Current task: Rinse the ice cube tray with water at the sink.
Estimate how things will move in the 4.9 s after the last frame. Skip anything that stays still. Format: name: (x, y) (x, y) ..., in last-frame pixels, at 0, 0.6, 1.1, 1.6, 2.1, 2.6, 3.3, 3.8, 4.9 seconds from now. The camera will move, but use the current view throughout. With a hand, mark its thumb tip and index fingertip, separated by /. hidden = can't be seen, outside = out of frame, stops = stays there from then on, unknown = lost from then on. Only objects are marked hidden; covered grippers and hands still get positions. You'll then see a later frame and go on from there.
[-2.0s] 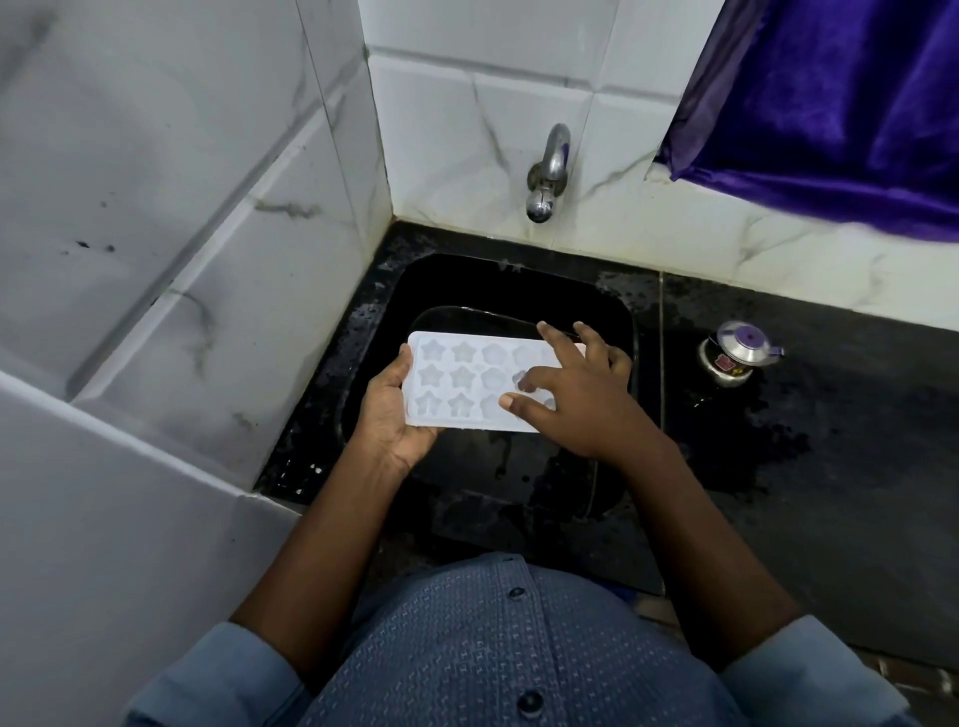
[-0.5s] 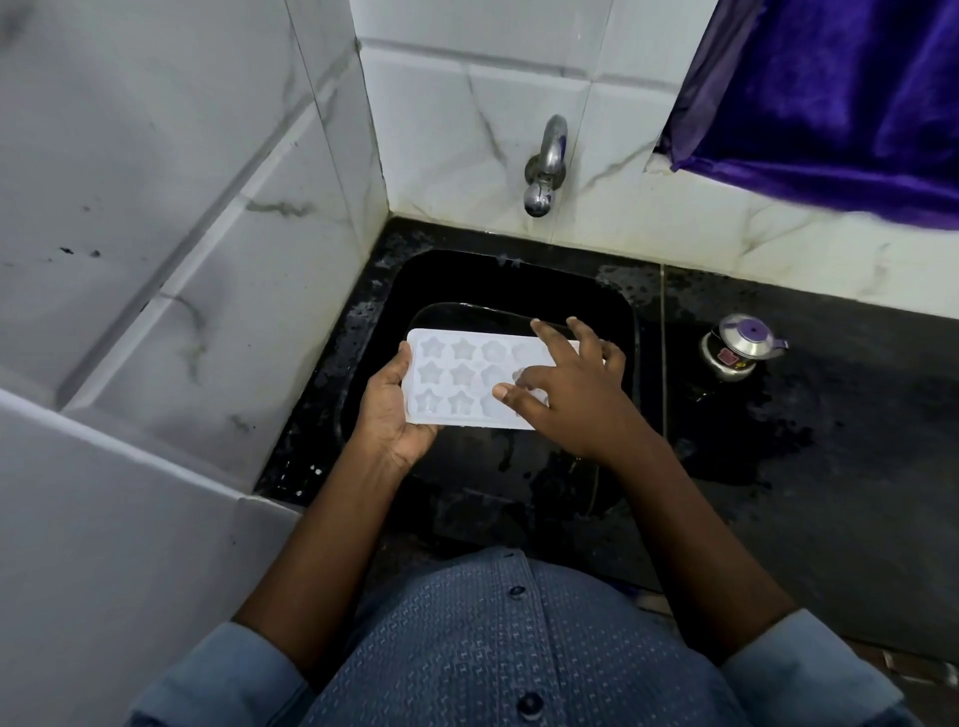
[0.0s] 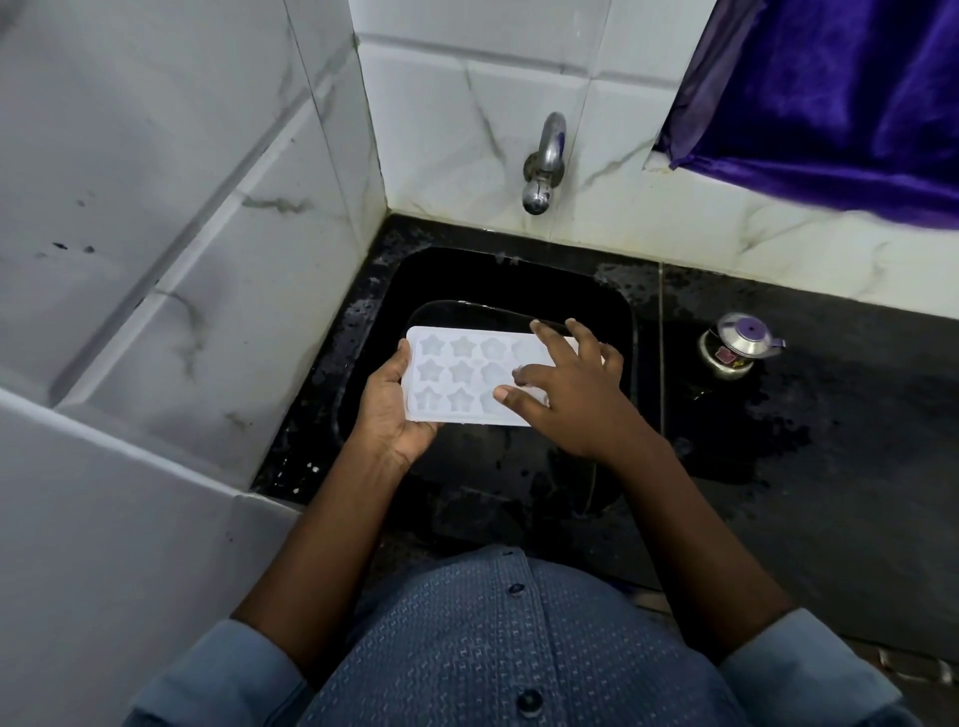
right hand: (502, 385)/(512, 388) (505, 379)/(516, 395) (504, 381)/(513, 392) (532, 379)/(544, 383) (526, 387)/(536, 391) (528, 389)/(538, 397) (529, 386)/(538, 399) (530, 385)/(534, 394) (562, 391)/(570, 387)

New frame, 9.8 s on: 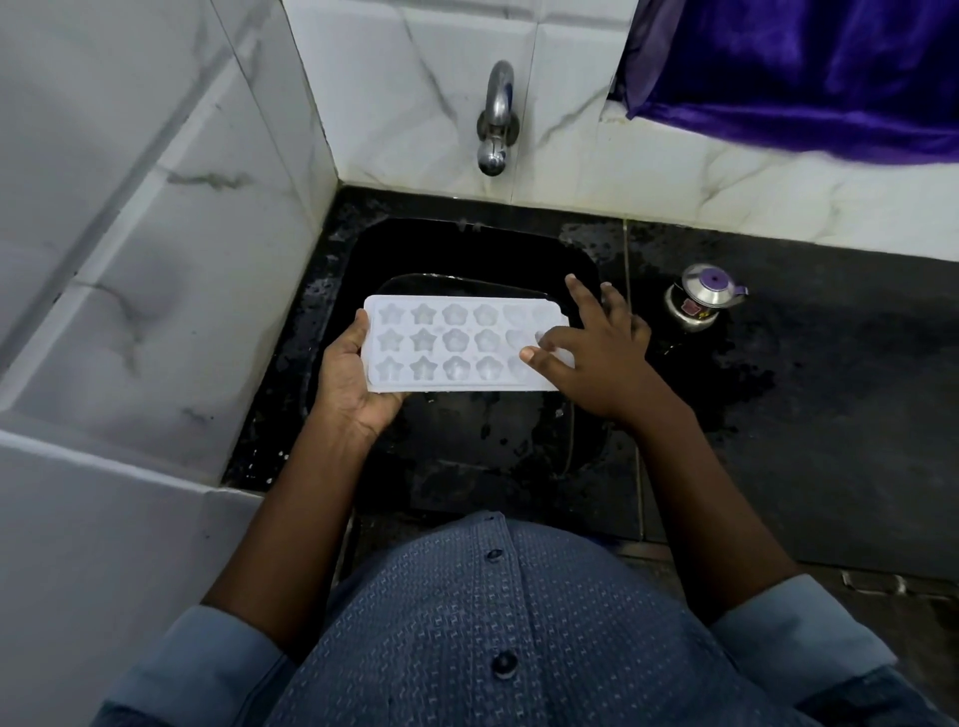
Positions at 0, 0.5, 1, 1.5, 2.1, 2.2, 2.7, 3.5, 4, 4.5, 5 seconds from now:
right hand: (527, 349)/(536, 353) (535, 386)/(552, 378) (534, 378)/(541, 365) (530, 383)/(539, 380) (533, 381)/(541, 377) (538, 378)/(546, 379) (541, 375)/(545, 376) (549, 372)/(557, 367) (539, 376)/(548, 384) (528, 379)/(555, 387) (510, 396)/(514, 386)

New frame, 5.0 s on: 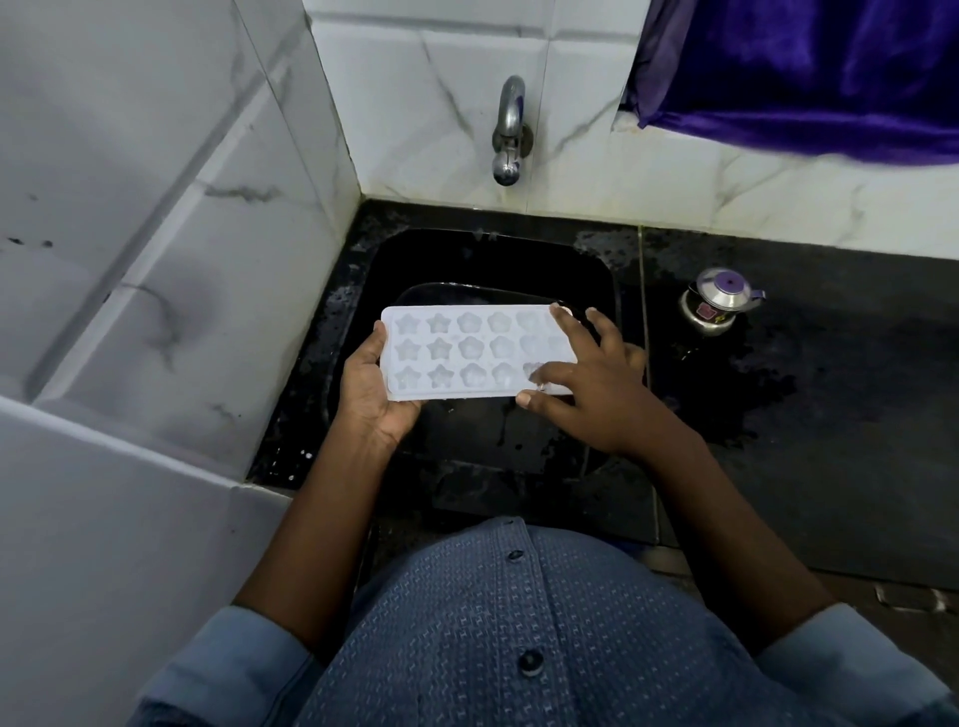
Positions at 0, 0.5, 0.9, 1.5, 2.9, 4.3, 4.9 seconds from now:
right hand: (521, 394)/(526, 385) (513, 394)/(533, 394) (528, 381)/(537, 384) (532, 383)/(537, 386) (505, 387)/(519, 382) (494, 390)/(507, 383) (502, 379)/(512, 381)

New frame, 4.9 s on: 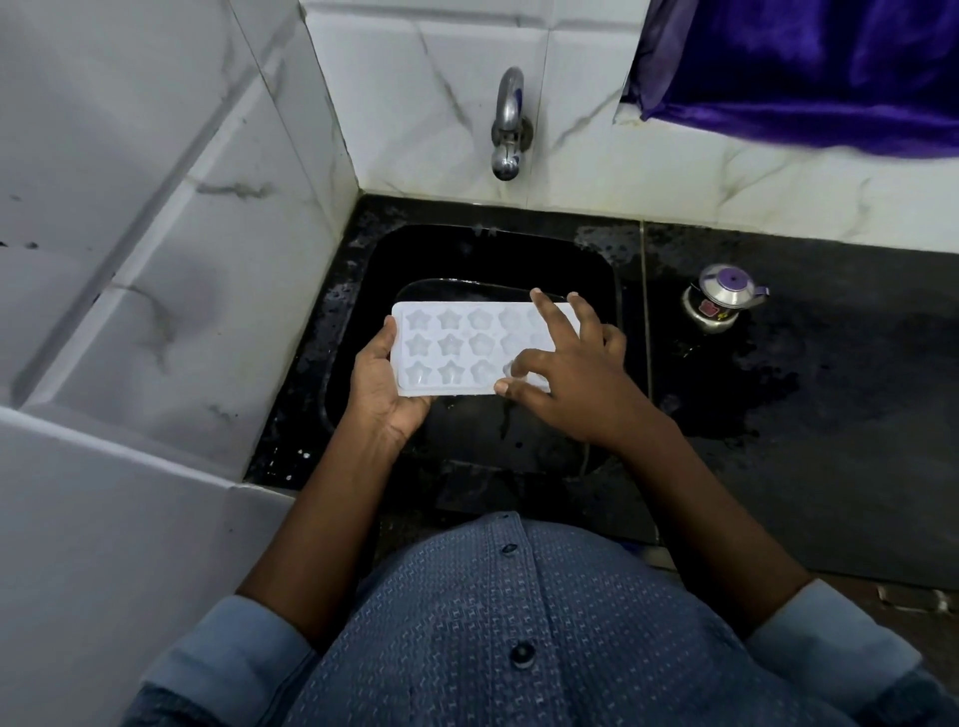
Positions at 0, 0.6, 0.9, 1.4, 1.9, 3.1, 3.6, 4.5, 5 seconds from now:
right hand: (500, 381)/(510, 382) (499, 392)/(505, 380) (472, 410)/(482, 381) (469, 393)/(479, 376) (472, 394)/(481, 383) (469, 398)/(482, 375) (440, 403)/(449, 376) (440, 405)/(448, 383) (439, 407)/(449, 390)

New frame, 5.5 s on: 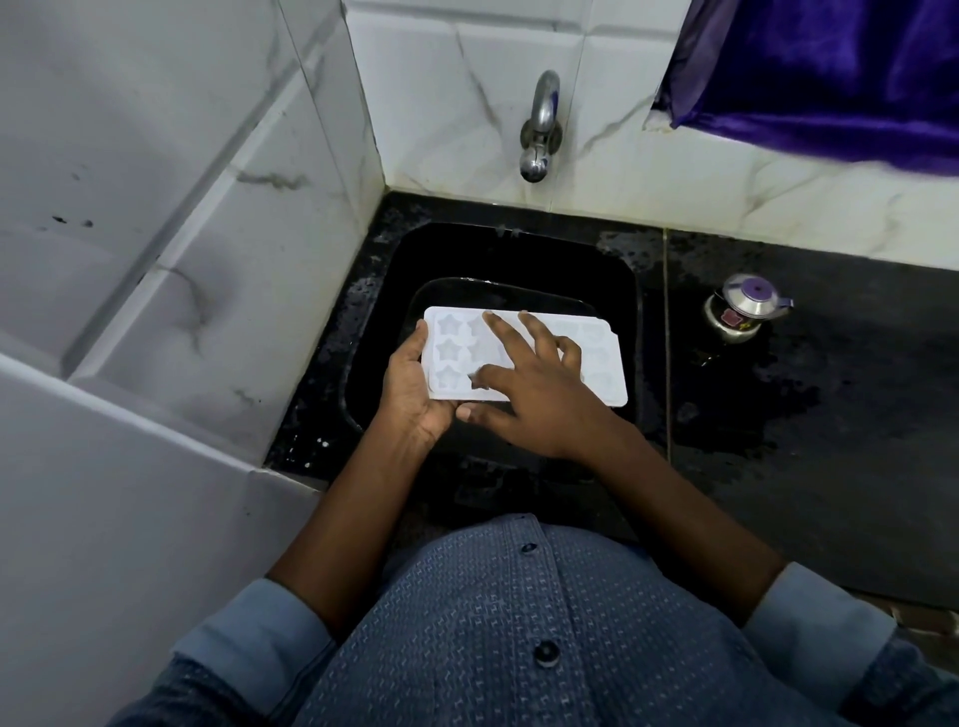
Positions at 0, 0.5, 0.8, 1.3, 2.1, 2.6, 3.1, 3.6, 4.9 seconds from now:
white ice cube tray: (523, 357) (524, 356) (523, 356) (530, 354) (531, 355) (527, 354) (526, 357) (517, 341) (508, 312)
left hand: (431, 322)/(475, 334) (430, 321)/(474, 332) (430, 321)/(475, 333) (441, 317)/(491, 328) (441, 316)/(485, 323) (437, 315)/(483, 318) (436, 319)/(486, 325) (426, 303)/(476, 314) (417, 286)/(449, 293)
right hand: (462, 406)/(472, 388) (461, 410)/(470, 385) (460, 410)/(471, 386) (448, 409)/(452, 378) (436, 400)/(448, 385) (434, 391)/(444, 383) (426, 401)/(442, 387) (437, 400)/(437, 364) (598, 304)/(589, 318)

